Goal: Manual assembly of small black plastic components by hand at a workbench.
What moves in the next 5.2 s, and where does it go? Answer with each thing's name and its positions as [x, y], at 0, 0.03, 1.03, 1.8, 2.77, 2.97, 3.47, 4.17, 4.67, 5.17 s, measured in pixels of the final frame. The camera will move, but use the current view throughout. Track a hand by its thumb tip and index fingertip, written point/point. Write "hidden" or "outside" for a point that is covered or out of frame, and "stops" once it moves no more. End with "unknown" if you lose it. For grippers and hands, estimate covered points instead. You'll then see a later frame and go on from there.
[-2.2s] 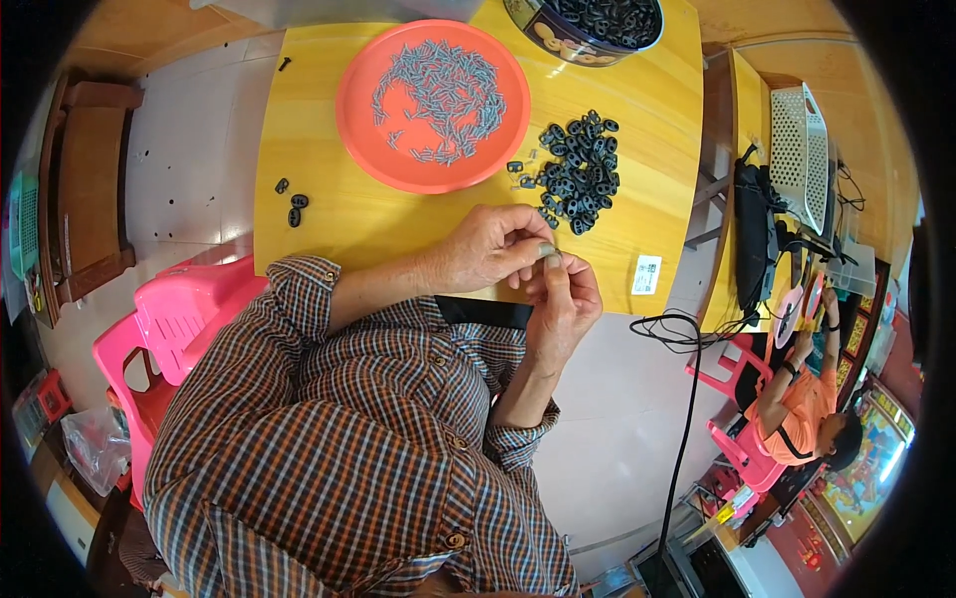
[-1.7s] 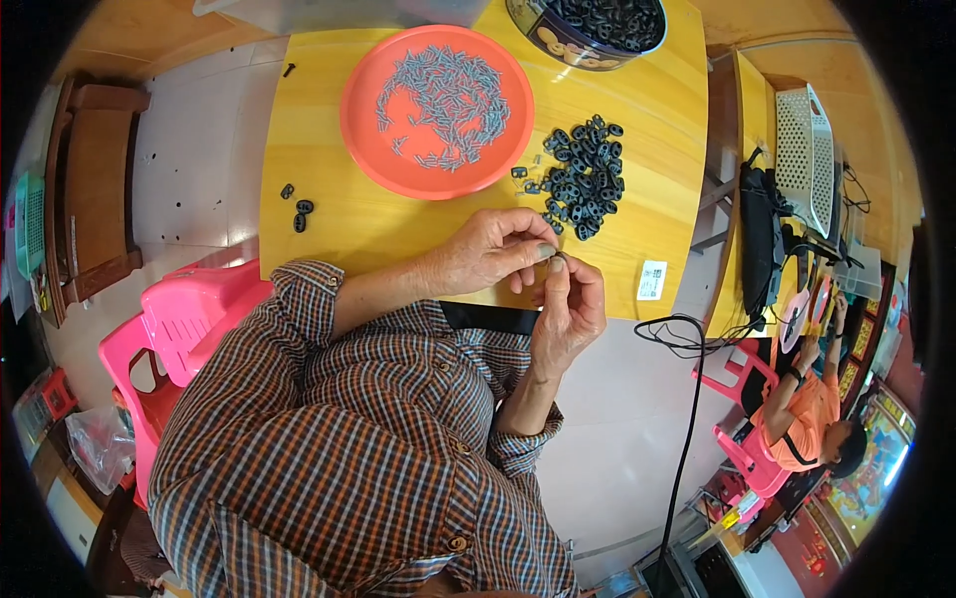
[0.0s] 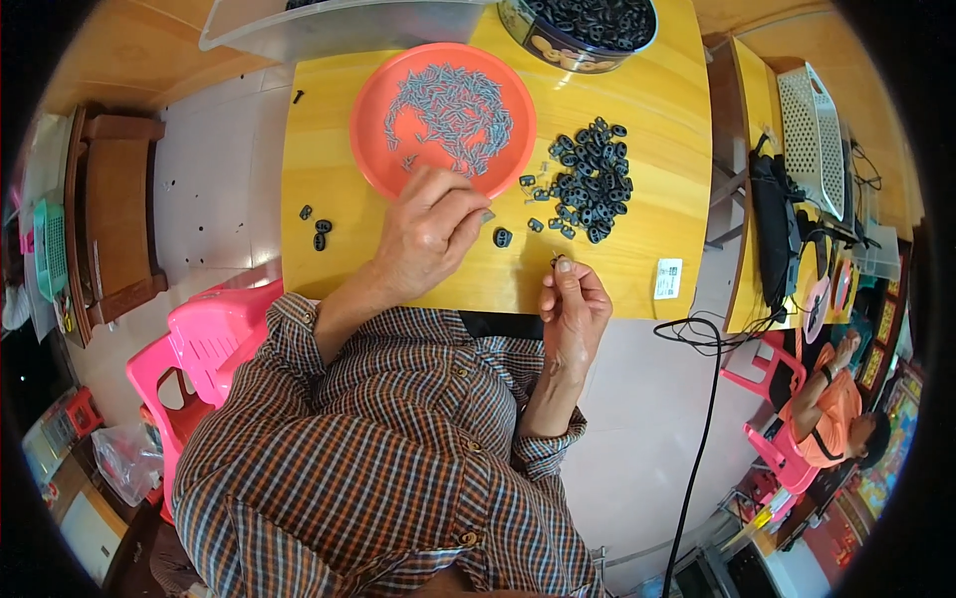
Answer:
small black plastic plunger insert: [559, 260] [560, 259] [571, 254] [606, 226] [597, 252] [592, 250] [592, 256] [601, 258] [612, 257] [592, 256]
left hand: [474, 211]/[480, 200] [479, 214]/[484, 204] [552, 196]/[566, 173] [586, 202]/[607, 183] [575, 236]/[595, 220] [574, 237]/[596, 219] [574, 237]/[595, 226] [572, 238]/[583, 227] [571, 249]/[592, 232] [571, 246]/[587, 227]
right hand: [570, 262]/[561, 268] [570, 262]/[561, 267] [580, 257]/[570, 260] [608, 231]/[599, 228] [604, 258]/[593, 257] [601, 256]/[591, 256] [599, 262]/[592, 263] [608, 265]/[600, 264] [618, 264]/[607, 263] [601, 263]/[594, 265]

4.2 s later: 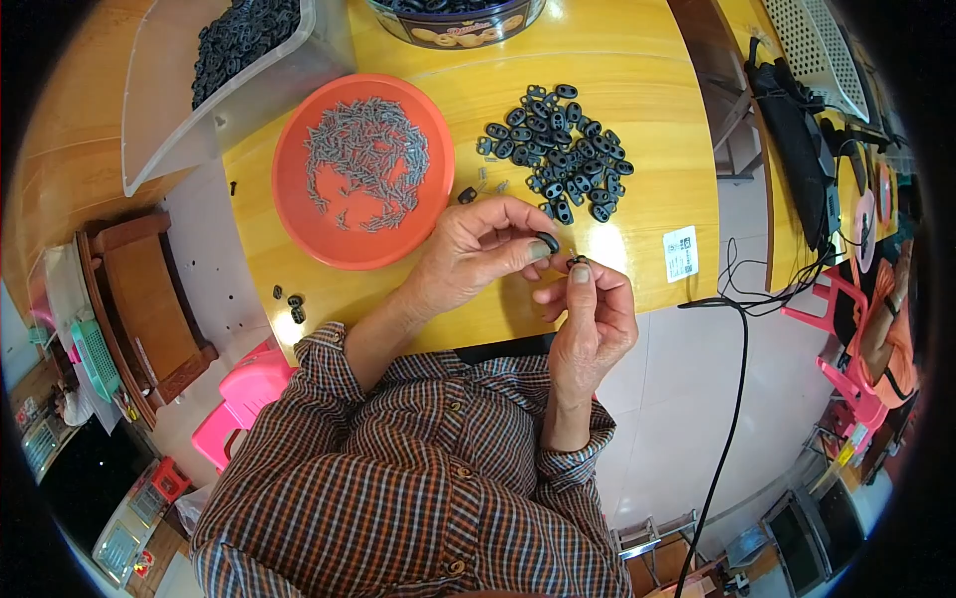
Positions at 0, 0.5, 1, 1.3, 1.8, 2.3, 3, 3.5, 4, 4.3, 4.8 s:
small black plastic plunger insert: [577, 262] [591, 256] [567, 261] [567, 262] [563, 259] [562, 259] [559, 265] [557, 270] hidden hidden hidden
black oval plastic cord-lock shell: [547, 242] [551, 247] [548, 241] [549, 244] [552, 247] [553, 251] [551, 257] [552, 265] [554, 273] [561, 269] [552, 282]
left hand: [535, 247]/[548, 229] [541, 258]/[560, 232] [540, 255]/[556, 225] [540, 260]/[556, 227] [544, 262]/[561, 232] [546, 265]/[561, 235] [539, 268]/[560, 246] [541, 273]/[560, 253] [543, 286]/[564, 265] [547, 284]/[565, 255] [547, 301]/[565, 274]
right hand: [586, 269]/[578, 269] [600, 264]/[587, 264] [579, 266]/[573, 270] [574, 268]/[570, 273] [571, 266]/[568, 272] [568, 267]/[564, 275] [567, 271]/[562, 273] [565, 277]/[560, 275] [569, 281]/[562, 281] [583, 276]/[565, 274] [568, 288]/[559, 294]

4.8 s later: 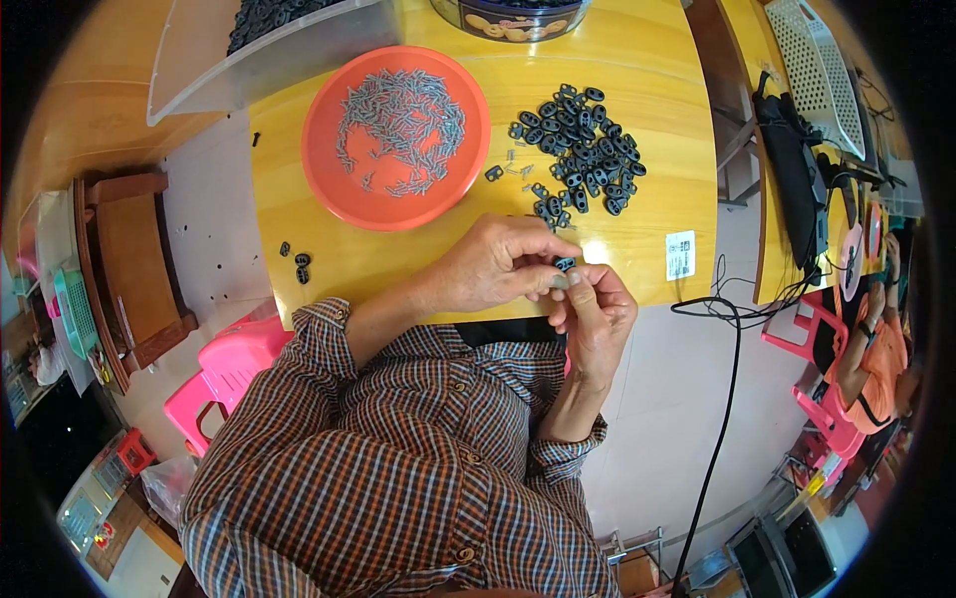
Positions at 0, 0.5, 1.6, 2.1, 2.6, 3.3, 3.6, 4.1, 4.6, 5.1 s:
black oval plastic cord-lock shell: [565, 263] [486, 271] hidden hidden hidden hidden hidden hidden hidden hidden
left hand: [559, 280]/[578, 255] [481, 279]/[495, 261] [483, 255]/[486, 237] [507, 238]/[517, 221] [523, 232]/[529, 219] [522, 222]/[528, 214] [528, 226]/[529, 221] [541, 225]/[553, 217] [540, 228]/[555, 227] [542, 235]/[554, 228]
right hand: [578, 271]/[569, 277] [537, 283]/[533, 288] [532, 248]/[536, 246] [570, 251]/[575, 248] [579, 236]/[589, 232] [571, 244]/[576, 240] [565, 238]/[572, 233] [567, 240]/[563, 236] [570, 243]/[555, 245] [567, 250]/[556, 240]

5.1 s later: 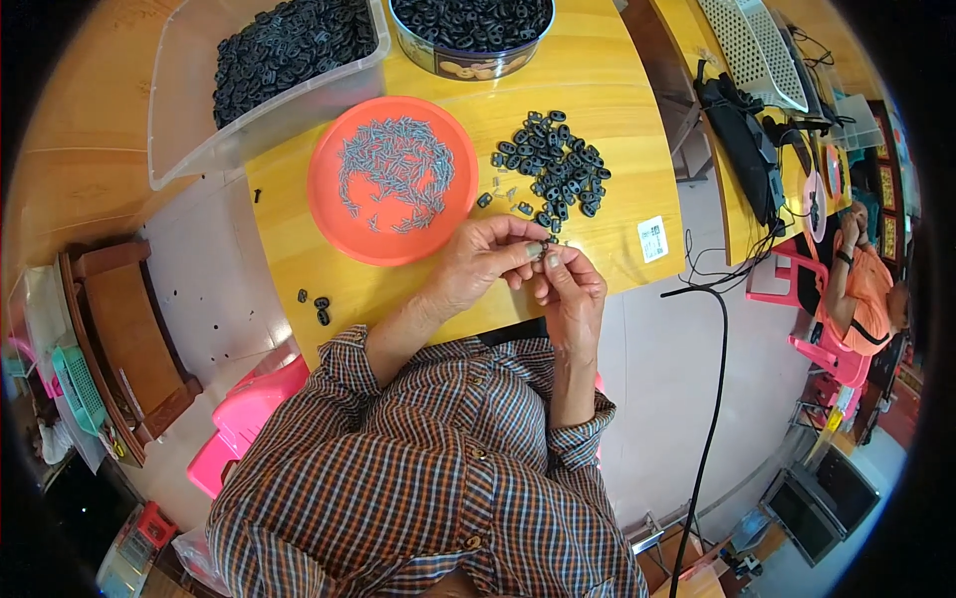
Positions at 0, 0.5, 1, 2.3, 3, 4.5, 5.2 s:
small black plastic plunger insert: [547, 250] [546, 254] [542, 258] [535, 247] [542, 246] [566, 243] [562, 251]
left hand: [533, 246]/[542, 238] [537, 254]/[540, 254] [531, 256]/[535, 260] [525, 241]/[522, 236] [493, 210]/[491, 201] [552, 257]/[555, 249] [540, 251]/[547, 245]
right hand: [556, 254]/[545, 248] [554, 259]/[550, 250] [546, 265]/[542, 257] [538, 254]/[537, 264] [545, 253]/[547, 262] [573, 249]/[567, 247] [569, 257]/[562, 254]

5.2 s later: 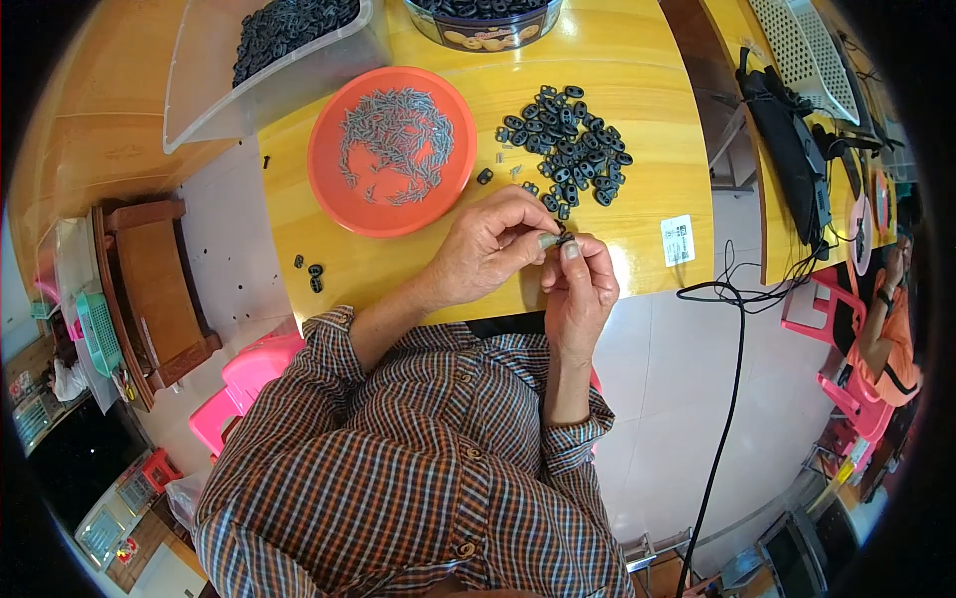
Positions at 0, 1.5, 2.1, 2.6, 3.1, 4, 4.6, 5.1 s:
small black plastic plunger insert: [566, 239] [544, 229] [572, 235] [565, 239] [562, 242] hidden [568, 243] [573, 238]
left hand: [541, 236]/[549, 231] [534, 246]/[541, 238] [542, 228]/[551, 229] [547, 229]/[554, 235] [541, 230]/[546, 231] [556, 233]/[564, 243] [550, 232]/[553, 236] [553, 230]/[559, 236]
right hand: [574, 247]/[566, 244] [548, 239]/[546, 241] [573, 242]/[567, 246] [571, 248]/[564, 253] [570, 248]/[565, 258] unknown

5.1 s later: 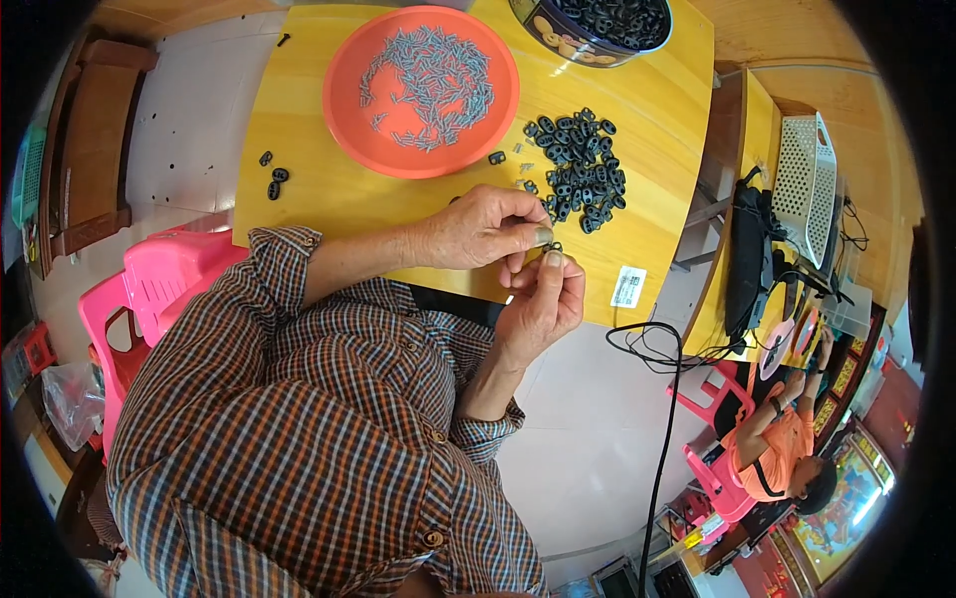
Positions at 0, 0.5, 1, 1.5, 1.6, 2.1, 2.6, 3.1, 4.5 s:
small black plastic plunger insert: [553, 248] [549, 245] [545, 246] [546, 243] [550, 243] [541, 241] [540, 246] [534, 243] [530, 239]
right hand: [558, 257]/[544, 264] [556, 256]/[545, 261] [552, 253]/[540, 265] [550, 252]/[540, 264] [555, 252]/[546, 265] [546, 251]/[537, 257] [542, 255]/[537, 267] [542, 251]/[533, 261] [532, 247]/[522, 252]

